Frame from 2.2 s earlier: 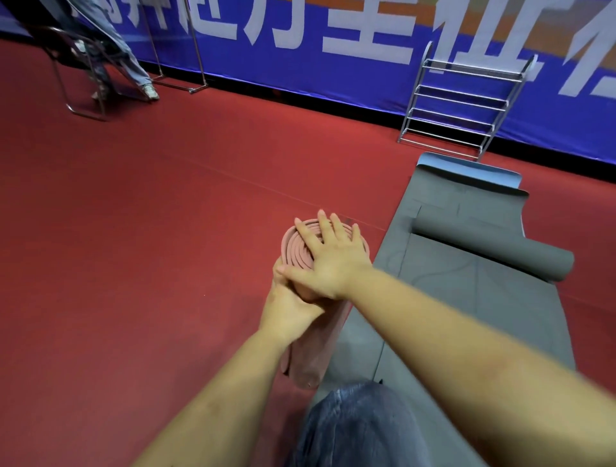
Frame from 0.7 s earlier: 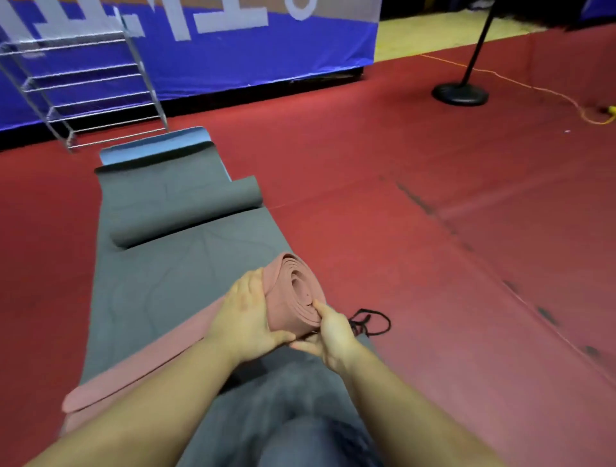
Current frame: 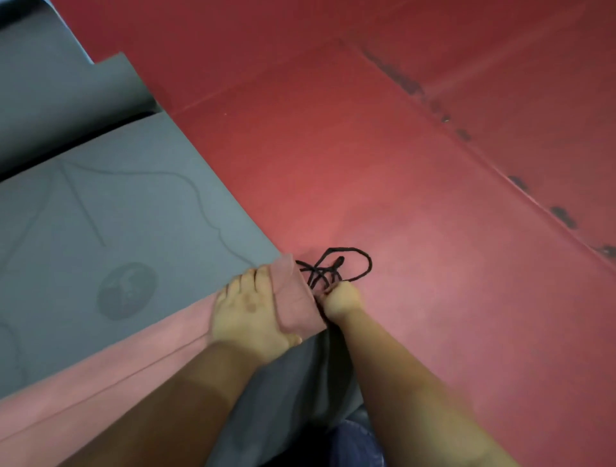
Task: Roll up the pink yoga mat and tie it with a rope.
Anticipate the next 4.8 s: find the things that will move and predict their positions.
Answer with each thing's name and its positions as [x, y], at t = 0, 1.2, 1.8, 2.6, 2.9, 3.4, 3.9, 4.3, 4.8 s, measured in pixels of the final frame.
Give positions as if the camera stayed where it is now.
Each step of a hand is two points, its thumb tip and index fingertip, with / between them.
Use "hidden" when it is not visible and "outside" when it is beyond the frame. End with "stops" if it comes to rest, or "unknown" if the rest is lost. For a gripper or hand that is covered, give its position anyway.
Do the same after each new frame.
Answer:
pink yoga mat: [164, 371] [200, 348] [158, 387] hidden hidden hidden hidden hidden hidden
black rope loop: [337, 267] [377, 272] [375, 271] [440, 257] [541, 267] hidden hidden hidden hidden
black rope loop: [325, 272] [382, 276] [394, 277] [438, 303] [596, 295] hidden hidden hidden hidden
left hand: [307, 334]/[266, 261] [329, 323]/[297, 252] [325, 347]/[281, 255] unknown
right hand: [322, 290]/[326, 294] [383, 291]/[381, 289] [419, 269]/[422, 262] [551, 191]/[542, 167] unknown

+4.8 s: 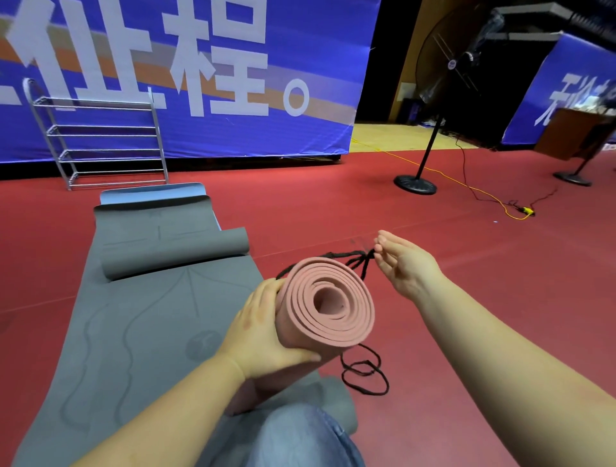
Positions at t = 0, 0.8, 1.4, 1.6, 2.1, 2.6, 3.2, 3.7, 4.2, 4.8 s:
pink yoga mat: [303, 332] [281, 319] [282, 321] [280, 321] [273, 317] [261, 305] [247, 320] [253, 320] [246, 322] [251, 323]
black rope loop: [313, 258] hidden hidden hidden hidden hidden [210, 274] [263, 238] [253, 244] [302, 251]
black rope loop: [360, 260] [388, 316] [338, 370] [296, 373] hidden hidden hidden hidden [266, 358] [327, 349]
left hand: [321, 359]/[290, 278] [300, 317]/[262, 263] [298, 321]/[264, 263] [295, 322]/[262, 264] [287, 314]/[253, 259] [278, 305]/[249, 249] [247, 234]/[249, 235] [264, 244]/[264, 229] [256, 247]/[258, 235] [258, 239]/[261, 231]
right hand: [376, 241]/[375, 232] [393, 300]/[392, 291] [401, 325]/[388, 308] [384, 330]/[381, 314] [310, 313]/[302, 315] [282, 243]/[303, 217] [241, 296]/[277, 235] [285, 261]/[310, 232] [272, 276]/[265, 270] [339, 255]/[338, 266]

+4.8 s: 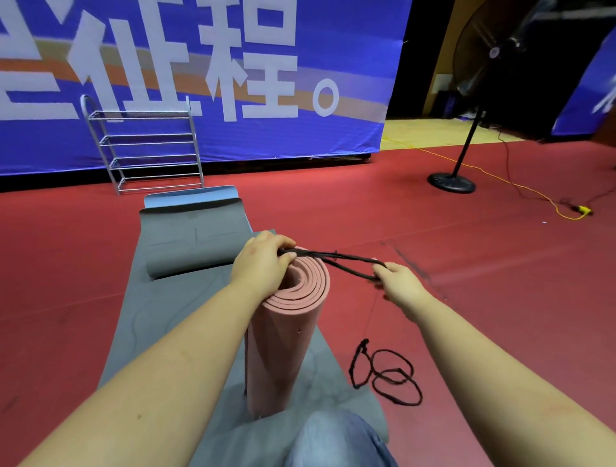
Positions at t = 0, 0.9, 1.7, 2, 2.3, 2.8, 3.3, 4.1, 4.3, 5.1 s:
pink yoga mat: [284, 332] [290, 333] [292, 329] [297, 330] [290, 328] [311, 323] [310, 331] [302, 336] [299, 334] [274, 329]
black rope loop: [334, 261] [303, 234] [309, 241] [312, 240] [303, 239] [326, 237] [330, 240] [376, 222] [393, 208] [308, 271]
black rope loop: [361, 364] [337, 342] [340, 329] [359, 319] [380, 348] [397, 368] stops
left hand: [291, 248]/[293, 240] [303, 246]/[297, 245] [298, 236]/[295, 253] [301, 235]/[298, 255] [292, 233]/[290, 252] [318, 231]/[313, 248] [327, 244]/[320, 255] [319, 260]/[309, 228] [315, 257]/[305, 241] [276, 258]/[266, 252]
right hand: [372, 265]/[371, 277] [311, 252]/[314, 242] [342, 226]/[332, 225] [341, 256]/[336, 242] [384, 277]/[373, 270] [421, 294]/[416, 297] [341, 250]/[327, 213] [412, 193]/[405, 208] [377, 211]/[377, 230] [271, 285]/[280, 270]

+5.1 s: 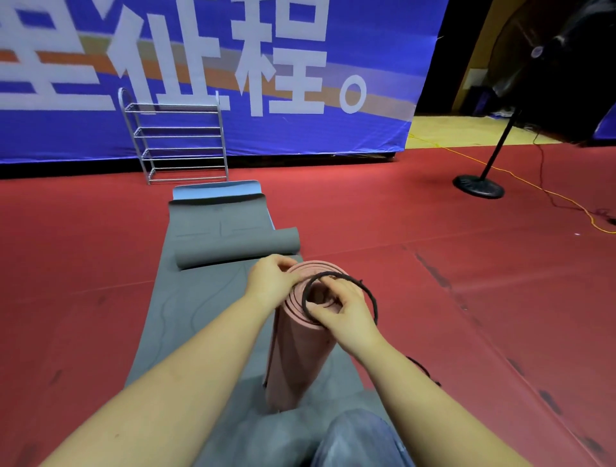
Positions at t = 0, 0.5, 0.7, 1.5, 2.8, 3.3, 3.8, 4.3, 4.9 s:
pink yoga mat: [303, 339] [285, 340] [285, 339] [283, 335] [279, 326] [279, 321] [281, 313] [281, 309] [285, 298]
black rope loop: [340, 289] [303, 298] [302, 299] [296, 299] [280, 325] [280, 313] [282, 301] [280, 302] [282, 316]
left hand: [308, 272]/[298, 265] [292, 290]/[276, 286] [272, 270]/[266, 275] [277, 269]/[274, 278] [273, 275]/[255, 269] [266, 245]/[259, 272] [246, 275]/[249, 278] [245, 282]/[252, 284] [252, 304]/[254, 306]
right hand: [306, 302]/[311, 284] [268, 303]/[298, 247] [270, 302]/[299, 250] [263, 304]/[296, 262] [313, 285]/[309, 301] [317, 295]/[315, 307] [318, 286]/[317, 297] [314, 288]/[311, 300] [314, 306]/[311, 315]

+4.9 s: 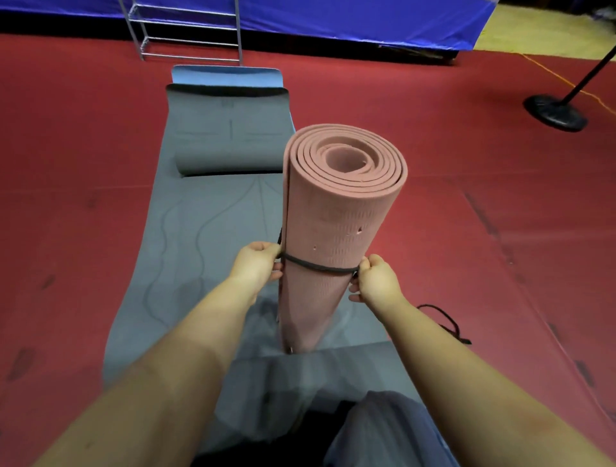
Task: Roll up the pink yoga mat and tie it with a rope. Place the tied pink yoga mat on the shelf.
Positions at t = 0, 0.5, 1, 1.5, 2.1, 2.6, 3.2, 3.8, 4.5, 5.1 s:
pink yoga mat: [325, 243] [323, 228] [312, 234] [324, 246] [316, 234] [341, 258] [290, 252] [270, 324] [271, 322] [230, 269]
black rope loop: [320, 267] [314, 283] [313, 298] [318, 309] [311, 307] [313, 326] [272, 274] [305, 318] [307, 317] [269, 266]
left hand: [277, 246]/[280, 248] [277, 267]/[280, 271] [265, 237]/[282, 246] [274, 273]/[278, 269] [271, 277]/[270, 281] [299, 303]/[295, 271] [284, 266]/[254, 231] [298, 331]/[299, 296] [263, 340]/[259, 292] [188, 308]/[192, 251]
right hand: [365, 258]/[361, 272] [348, 275]/[345, 285] [356, 244]/[341, 260] [353, 258]/[357, 271] [340, 275]/[342, 282] [316, 323]/[348, 271] [301, 250]/[294, 262] [321, 305]/[307, 323] [323, 327]/[321, 287] [282, 294]/[285, 241]

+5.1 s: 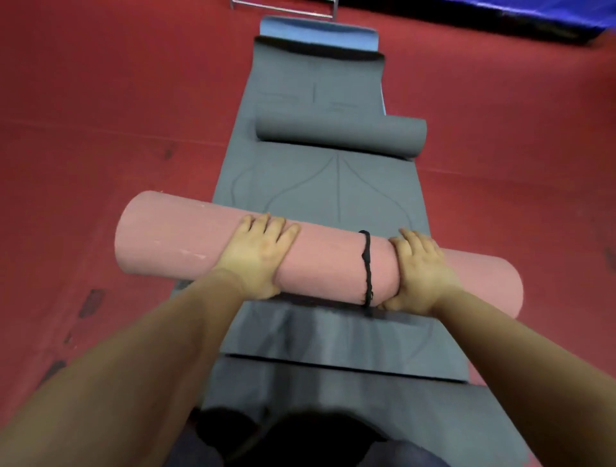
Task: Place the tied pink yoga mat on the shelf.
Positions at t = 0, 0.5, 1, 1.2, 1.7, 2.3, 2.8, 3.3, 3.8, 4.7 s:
pink yoga mat: [320, 262] outside hidden hidden hidden hidden outside outside outside outside
black rope loop: [368, 269] outside hidden hidden hidden hidden outside outside outside outside
left hand: [266, 299]/[280, 232] outside unknown
right hand: [378, 307]/[388, 241] [488, 71]/outside unknown

